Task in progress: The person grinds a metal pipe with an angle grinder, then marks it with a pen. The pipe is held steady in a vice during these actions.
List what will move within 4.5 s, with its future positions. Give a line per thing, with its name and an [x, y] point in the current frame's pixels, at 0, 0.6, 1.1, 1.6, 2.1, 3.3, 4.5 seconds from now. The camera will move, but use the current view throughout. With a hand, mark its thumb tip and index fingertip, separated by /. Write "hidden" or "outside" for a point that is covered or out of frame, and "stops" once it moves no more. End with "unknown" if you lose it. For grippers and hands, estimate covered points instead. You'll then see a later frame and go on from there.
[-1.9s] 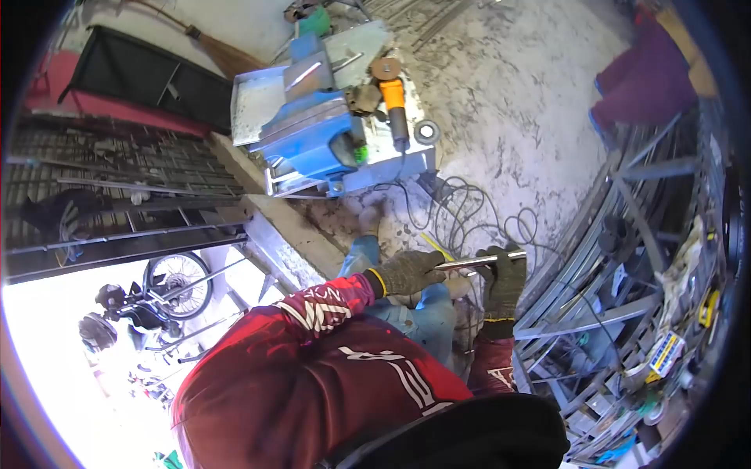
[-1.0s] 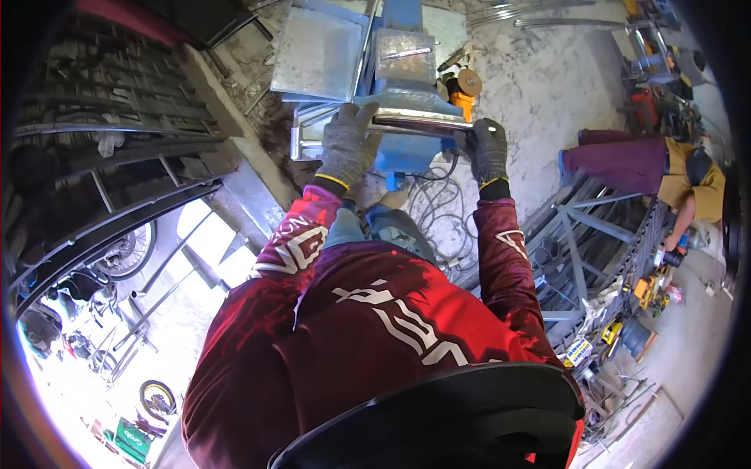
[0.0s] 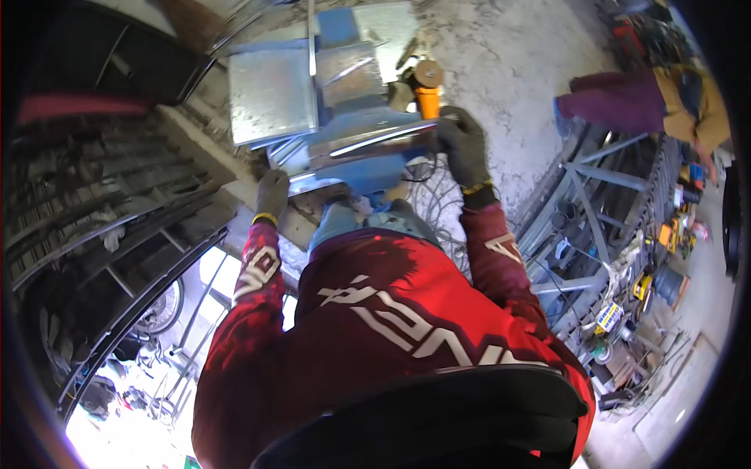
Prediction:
long shiny metal pipe: [385, 138] [372, 138] [397, 137] [364, 159] [409, 185] [436, 178] [449, 158]
short shiny metal pipe: hidden hidden [293, 149] [367, 169] [412, 197] [438, 186] [441, 171]
left hand: [285, 175]/[285, 175] [289, 160]/[286, 153] [289, 165]/[283, 166] [339, 180]/[341, 164] [393, 208]/[390, 200] [432, 199]/[420, 188] [422, 191]/[415, 163]
right hand: [440, 120]/[438, 113] [397, 142]/[405, 121] [438, 126]/[435, 121] [379, 164]/[377, 159] [430, 197]/[429, 168] [452, 186]/[445, 168] [474, 155]/[467, 140]

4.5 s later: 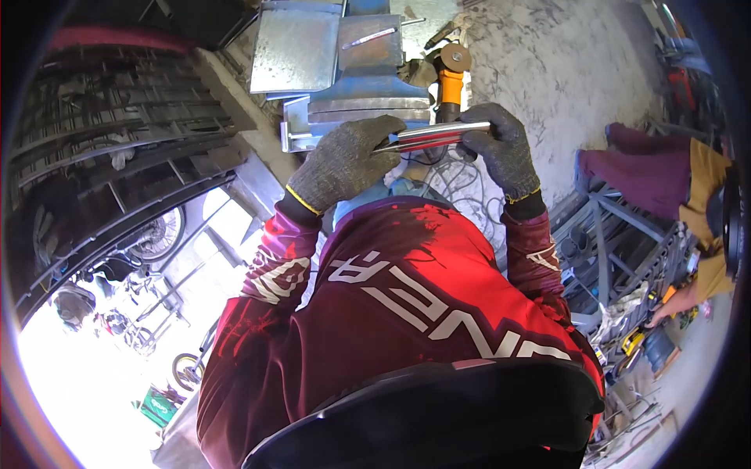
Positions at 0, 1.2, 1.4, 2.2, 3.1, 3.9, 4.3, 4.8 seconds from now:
long shiny metal pipe: [437, 131] [424, 126] [428, 127] [417, 142] [419, 143] [415, 160] [420, 160] [402, 154]
short shiny metal pipe: [425, 143] [423, 135] [422, 136] [423, 152] [427, 154] [429, 167] stops
left hand: [397, 158]/[397, 129] [388, 145]/[386, 122] [391, 147]/[389, 125] [394, 156]/[393, 133] [379, 158]/[380, 137] [409, 167]/[410, 151] [409, 165]/[408, 152] [399, 163]/[408, 128]
right hand: [467, 135]/[463, 118] [452, 136]/[450, 111] [454, 137]/[452, 112] [451, 156]/[444, 136] [457, 166]/[445, 130] [422, 191]/[423, 169] [419, 184]/[422, 161] [426, 180]/[432, 159]

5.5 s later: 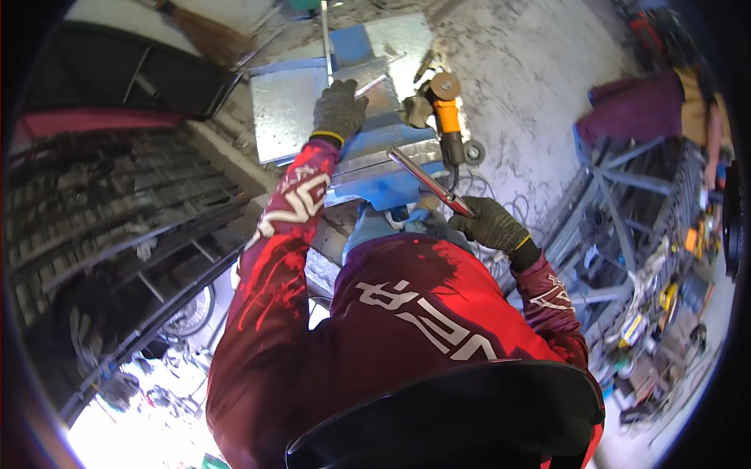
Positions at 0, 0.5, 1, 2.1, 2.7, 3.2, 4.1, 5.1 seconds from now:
long shiny metal pipe: [428, 182] [410, 182] [393, 174] [399, 186] [401, 183] [390, 170] [391, 177] [392, 179]
short shiny metal pipe: [461, 208] [435, 223] [420, 216] [421, 226] [425, 223] [414, 197] stops
white marker pen: [367, 87] [364, 76] [377, 91] [389, 93] [352, 47] [338, 141] [372, 156] [378, 163]
left hand: [362, 99]/[353, 87] [362, 91]/[359, 85] [367, 97]/[364, 93] [392, 95]/[385, 88] [364, 58]/[359, 63] [366, 164]/[368, 149] [378, 175]/[379, 162] [382, 183]/[378, 170]
right hand: [447, 221]/[456, 217] [415, 233]/[424, 223] [403, 230]/[415, 220] [402, 236]/[413, 220] [406, 233]/[417, 227] [401, 209]/[415, 198] [396, 213]/[412, 200] [397, 216]/[413, 199]

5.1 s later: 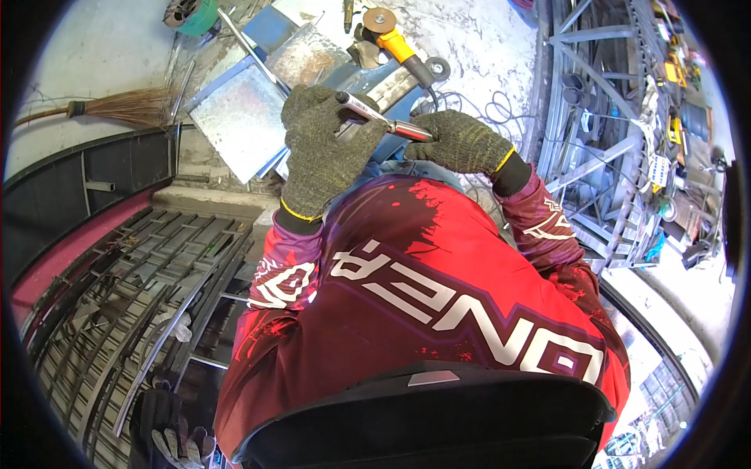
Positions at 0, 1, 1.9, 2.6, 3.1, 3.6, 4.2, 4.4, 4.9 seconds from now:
long shiny metal pipe: [381, 122] [380, 122] [383, 125] [379, 124] [380, 125] [364, 103] [365, 76] stops
short shiny metal pipe: [412, 132] [411, 132] [416, 135] [414, 134] [414, 135] [421, 128] [417, 118] stops
white marker pen: [363, 109] [360, 109] [358, 120] [352, 121] [351, 126] [265, 143] [344, 148] [347, 146] [352, 142]
left hand: [378, 127]/[367, 115] [378, 125]/[369, 111] [375, 133]/[369, 115] [372, 132]/[368, 118] [373, 134]/[369, 121] [316, 127]/[312, 113] [372, 137]/[370, 121] [376, 136]/[372, 118] [379, 133]/[375, 113]
right hand: [407, 155]/[411, 132] [405, 153]/[410, 132] [407, 158]/[412, 134] [405, 156]/[410, 135] [405, 157]/[410, 138] [406, 151]/[416, 138] [399, 139]/[412, 139] stops

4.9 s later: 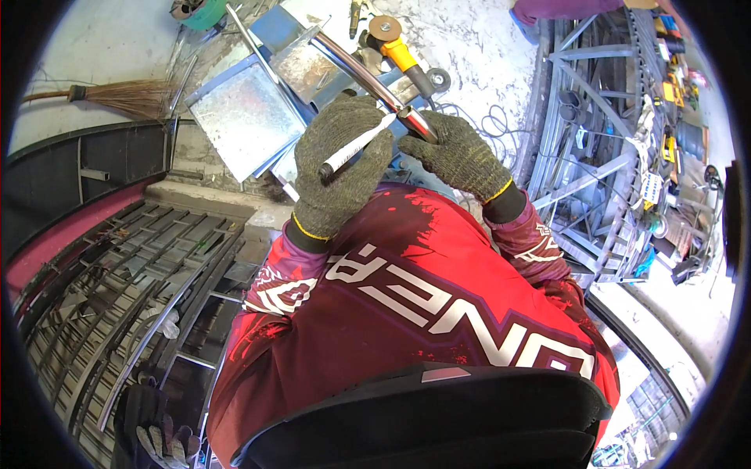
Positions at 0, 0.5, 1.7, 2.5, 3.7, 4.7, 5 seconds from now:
long shiny metal pipe: [371, 82] [372, 84] [404, 74] [421, 82] [412, 86] [359, 89] [372, 109]
short shiny metal pipe: [418, 125] [419, 126] [438, 123] [450, 133] [444, 134] [412, 119] [431, 132]
white marker pen: [357, 145] [357, 148] [317, 42] [320, 53] [325, 65] [322, 72] [322, 72]
left hand: [384, 138]/[381, 119] [383, 141]/[380, 123] [329, 44]/[318, 47] [328, 62]/[318, 70] [321, 73]/[312, 74] [397, 140]/[408, 136] [429, 169]/[431, 151]
right hand: [400, 145]/[412, 140] [401, 145]/[413, 144] [416, 137]/[432, 151] [430, 145]/[439, 154] [425, 147]/[429, 149] [396, 142]/[400, 142] [417, 157]/[417, 158]

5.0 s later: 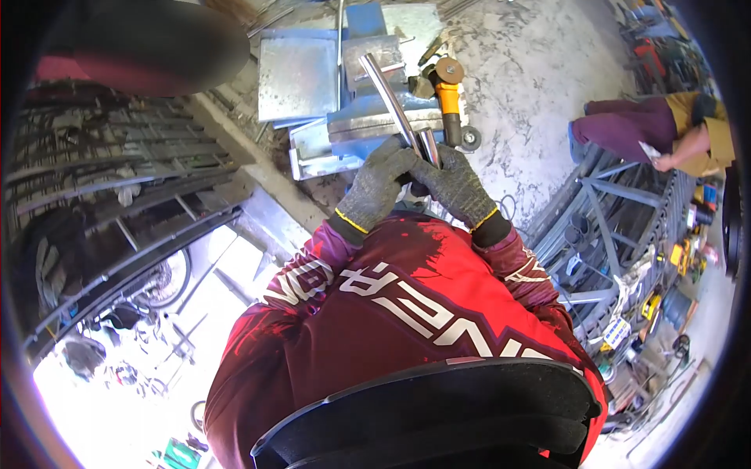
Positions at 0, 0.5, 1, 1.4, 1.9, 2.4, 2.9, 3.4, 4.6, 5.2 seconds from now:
long shiny metal pipe: [393, 106] [302, 164] [242, 160] [241, 144] [300, 109] [401, 100] [421, 83] [460, 146] [458, 126] [459, 118]
short shiny metal pipe: [431, 149] [415, 173] [319, 149] hidden hidden hidden hidden hidden hidden hidden
left hand: [413, 180]/[422, 165] [316, 174]/[325, 170] [274, 190]/[262, 177] [262, 182]/[257, 168] [311, 153]/[318, 134] [417, 161]/[417, 138] [435, 143]/[434, 121] [445, 148]/[443, 123] [419, 135]/[414, 117] [420, 135]/[414, 120]
right hand: [407, 161]/[408, 167] [412, 188]/[413, 182] [321, 172]/[326, 172] [296, 165]/[303, 164] [324, 169]/[333, 164] [413, 164]/[416, 157] [445, 143]/[451, 134] [388, 202]/[368, 178] [367, 192]/[361, 182] [363, 192]/[353, 181]

